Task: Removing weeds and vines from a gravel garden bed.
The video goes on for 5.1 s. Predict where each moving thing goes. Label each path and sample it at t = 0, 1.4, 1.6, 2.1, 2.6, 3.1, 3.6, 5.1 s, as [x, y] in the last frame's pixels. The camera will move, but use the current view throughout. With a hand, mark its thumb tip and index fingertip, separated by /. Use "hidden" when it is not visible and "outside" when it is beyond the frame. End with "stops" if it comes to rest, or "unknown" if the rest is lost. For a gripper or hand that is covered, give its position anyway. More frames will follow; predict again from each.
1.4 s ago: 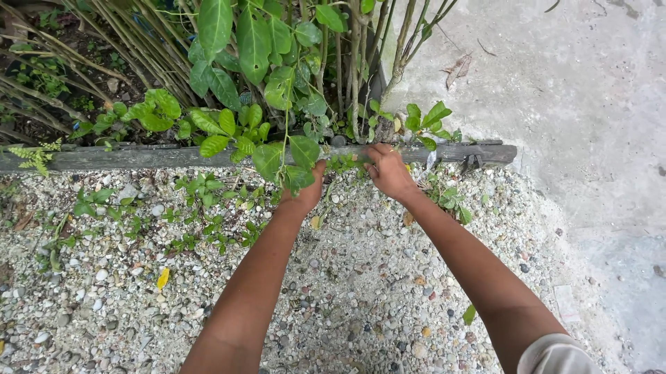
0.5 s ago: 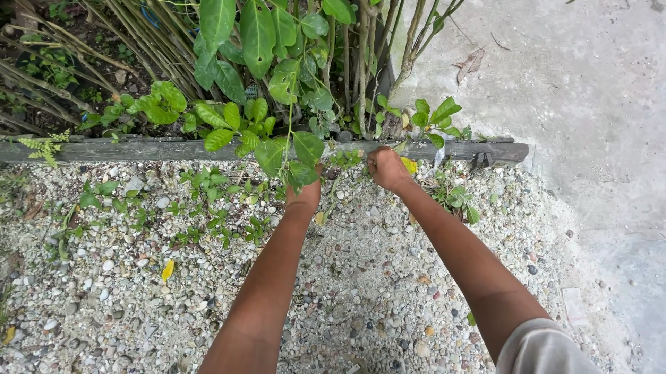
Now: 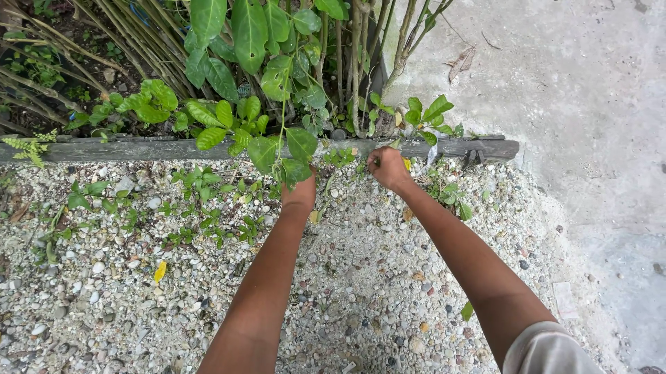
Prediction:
small clump of weed bits: [376, 161] [376, 173] [390, 171] hidden hidden hidden hidden hidden
left hand: [309, 175]/[307, 171] [355, 187]/[355, 182] [356, 191]/[354, 187] [315, 205]/[319, 208] [296, 217]/[308, 197] [283, 217]/[303, 193] stops
right hand: [376, 166]/[369, 165] [367, 185]/[361, 183] [381, 183]/[377, 180] [442, 170]/[446, 178] [373, 175]/[365, 160] [366, 177]/[360, 172] [370, 173]/[367, 178] [372, 149]/[377, 148]

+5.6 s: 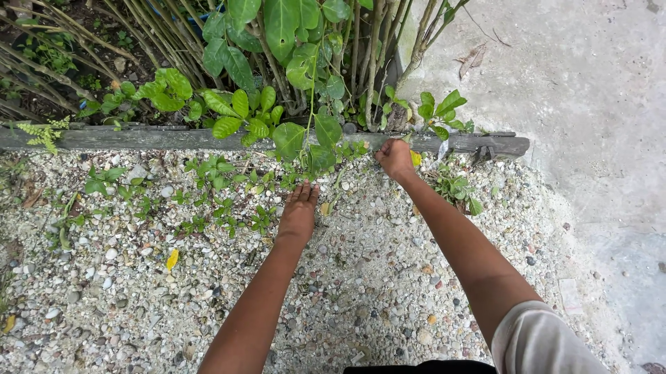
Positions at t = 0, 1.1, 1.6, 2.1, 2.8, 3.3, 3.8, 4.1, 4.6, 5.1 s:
right hand: [381, 156]/[383, 157] [383, 157]/[385, 155] [381, 161]/[377, 155] [386, 157]/[386, 158] [383, 158]/[382, 157] [384, 159]/[386, 156] [379, 160]/[381, 155] [381, 158]/[380, 155] [388, 158]/[382, 159] [397, 145]/[395, 144]

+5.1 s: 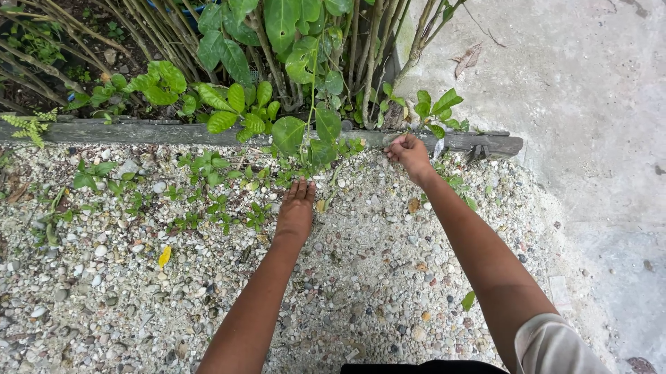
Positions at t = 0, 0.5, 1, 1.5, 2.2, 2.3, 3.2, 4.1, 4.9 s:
broad yellow leaf: [411, 157] [411, 157] [411, 157] [411, 157] [411, 157] [411, 157] [411, 157] [409, 157] [398, 162]
right hand: [393, 144]/[392, 144] [363, 171]/[361, 166] [369, 171]/[363, 164] [378, 170]/[372, 171] [363, 176]/[361, 179] [361, 175]/[359, 179] [447, 169]/[442, 168] [423, 160]/[421, 159] [415, 160]/[403, 162]

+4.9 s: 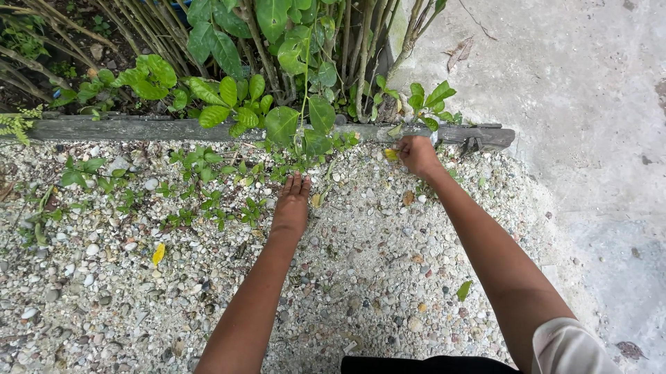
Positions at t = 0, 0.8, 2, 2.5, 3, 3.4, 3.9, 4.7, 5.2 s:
broad yellow leaf: [391, 155] hidden hidden hidden hidden hidden hidden [416, 183] hidden
small green weed sprig: [347, 139] [347, 139] [355, 148] [372, 144] [373, 145] [368, 158] [367, 161] [441, 160] hidden
left hand: [286, 203]/[307, 176] [288, 203]/[307, 176] [287, 204]/[306, 176] [288, 205]/[306, 177] [288, 205]/[307, 177] [301, 194]/[312, 172] [342, 175]/[343, 170] [315, 201]/[316, 197] [304, 226]/[306, 201]
right hand: [407, 153]/[396, 155] [372, 155]/[364, 134] [358, 150]/[354, 150] [369, 149]/[366, 150] [369, 150]/[366, 150] [357, 164]/[357, 164] [356, 169]/[354, 166] [437, 165]/[439, 164] [370, 152]/[367, 138]

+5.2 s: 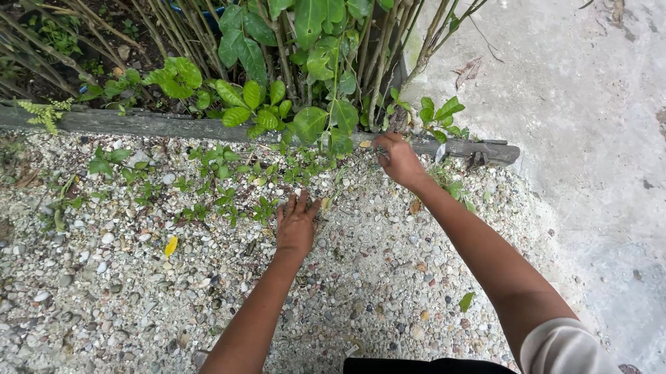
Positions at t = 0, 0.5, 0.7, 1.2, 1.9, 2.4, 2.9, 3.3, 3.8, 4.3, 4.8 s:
left hand: [314, 224]/[318, 201] [296, 223]/[318, 200] [294, 224]/[318, 200] stops
right hand: [381, 157]/[378, 144] [350, 148]/[350, 142] [352, 152]/[348, 148] [360, 156]/[349, 152] [348, 153]/[346, 154] [346, 148]/[347, 147] [354, 155]/[349, 150] [345, 159]/[339, 152] [349, 157]/[345, 148] [349, 161]/[351, 147] [353, 155]/[352, 158]

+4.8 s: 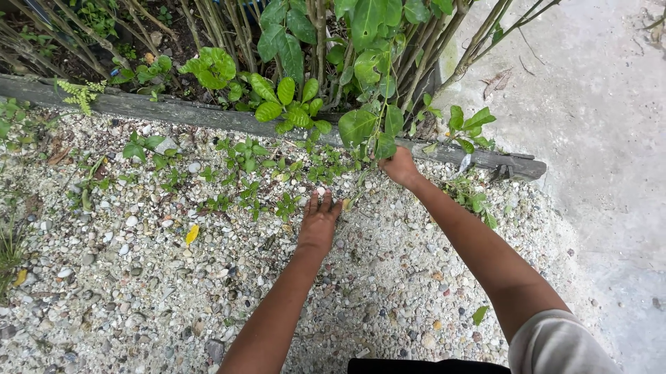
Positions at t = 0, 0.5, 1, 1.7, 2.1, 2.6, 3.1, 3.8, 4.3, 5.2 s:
handful of tiny weeds: [383, 161] [374, 170] [379, 168] hidden hidden hidden hidden [422, 165] [468, 178] hidden
left hand: [315, 225]/[342, 201] [316, 224]/[341, 200] [315, 224]/[342, 200] [316, 224]/[341, 200] [317, 223]/[341, 200] [318, 224]/[342, 199] [317, 224]/[342, 200] [315, 224]/[340, 201] [314, 226]/[338, 202] [263, 204]/[274, 199]
right hand: [380, 157]/[378, 160] [370, 176]/[370, 176] [374, 173]/[371, 161] [376, 167]/[371, 154] [376, 166]/[375, 161] [381, 170]/[375, 154] [379, 164]/[372, 145] [414, 170]/[414, 168] [475, 186]/[466, 183] [360, 173]/[357, 164]

